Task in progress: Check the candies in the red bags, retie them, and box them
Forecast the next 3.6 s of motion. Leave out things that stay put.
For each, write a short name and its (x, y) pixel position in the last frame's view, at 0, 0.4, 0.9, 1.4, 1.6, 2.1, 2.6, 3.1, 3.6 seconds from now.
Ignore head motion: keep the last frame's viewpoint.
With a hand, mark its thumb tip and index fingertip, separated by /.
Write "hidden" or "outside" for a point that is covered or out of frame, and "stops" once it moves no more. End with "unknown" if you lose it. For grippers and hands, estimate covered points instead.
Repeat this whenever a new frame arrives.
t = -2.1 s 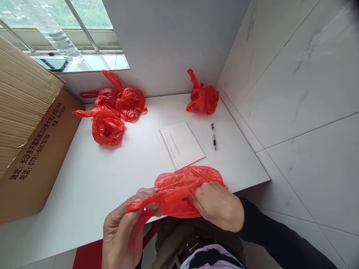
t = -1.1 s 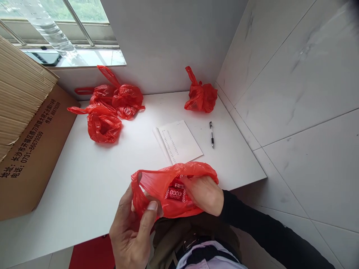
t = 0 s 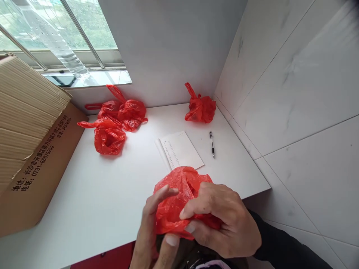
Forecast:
red plastic candy bag: (181, 200) (181, 216) (176, 231) (178, 225) (176, 212) (180, 211) (178, 211) (178, 211) (177, 208)
left hand: (173, 221)/(172, 198) (128, 211)/(146, 237) unknown
right hand: (186, 227)/(181, 222) (211, 200)/(205, 190) (181, 246)/(169, 221) (186, 210)/(197, 209) (189, 216)/(198, 213) (183, 195)/(174, 192) (189, 186)/(188, 186) (187, 192)/(180, 183) (186, 197)/(176, 184)

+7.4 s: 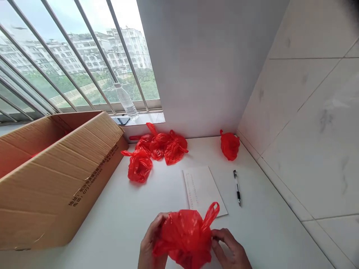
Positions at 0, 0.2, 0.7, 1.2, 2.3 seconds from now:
red plastic candy bag: (185, 238) (182, 242) (182, 244) (191, 248) (196, 255)
left hand: (163, 215)/(168, 217) (153, 237)/(148, 226) (165, 241)/(164, 246) (171, 236)/(169, 229) (169, 261)/(161, 235)
right hand: (214, 238)/(209, 241) (209, 245)/(205, 236) (223, 235)/(217, 232) (224, 241)/(220, 238) (233, 259)/(234, 262)

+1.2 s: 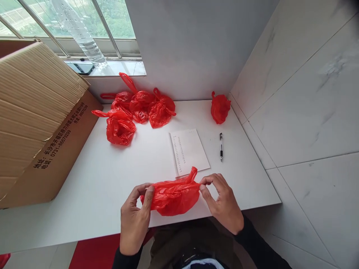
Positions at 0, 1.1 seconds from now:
left hand: (154, 189)/(151, 185) (151, 209)/(141, 190)
right hand: (202, 189)/(199, 187) (210, 200)/(210, 201)

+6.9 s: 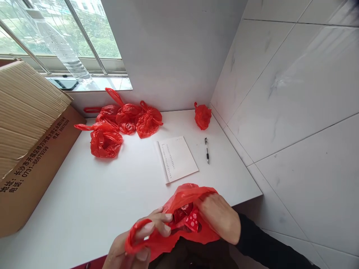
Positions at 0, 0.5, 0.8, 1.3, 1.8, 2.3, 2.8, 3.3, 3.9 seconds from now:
red plastic candy bag: hidden (182, 227) (175, 225) (166, 211) (171, 216) (173, 218) (172, 209) stops

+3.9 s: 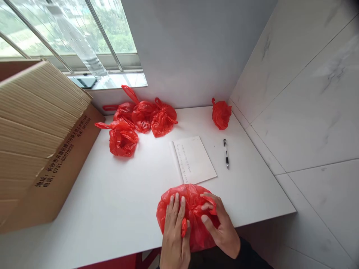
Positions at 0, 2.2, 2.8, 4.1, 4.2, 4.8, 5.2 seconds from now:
red plastic candy bag: (188, 215) (140, 139) stops
red plastic candy bag: (222, 114) (214, 114) (190, 212) (200, 220) (193, 223) (184, 226) (176, 238)
left hand: (183, 221)/(184, 199) (158, 164)/(150, 155) (172, 213)/(171, 199) (156, 214)/(158, 206) (171, 214)/(163, 215) (161, 211)/(157, 211) (140, 233)/(133, 219)
right hand: (205, 214)/(202, 198) (221, 117)/(219, 109) (202, 196)/(198, 192) (242, 198)/(240, 176) (216, 209)/(204, 196) (210, 198)/(206, 202) outside

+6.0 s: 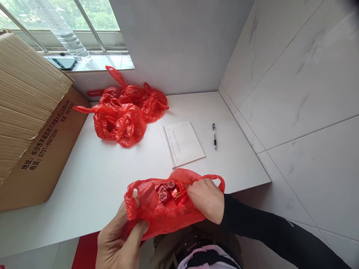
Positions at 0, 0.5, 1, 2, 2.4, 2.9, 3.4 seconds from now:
red plastic candy bag: (168, 203) (167, 203) (165, 204) (177, 216) (186, 214) (171, 222) (168, 190)
left hand: (148, 214)/(143, 193) (149, 214)/(144, 191) (147, 213)/(142, 192) (89, 195)/(99, 215) (200, 216)/(195, 214) (172, 178)/(181, 186) (164, 193)/(172, 188)

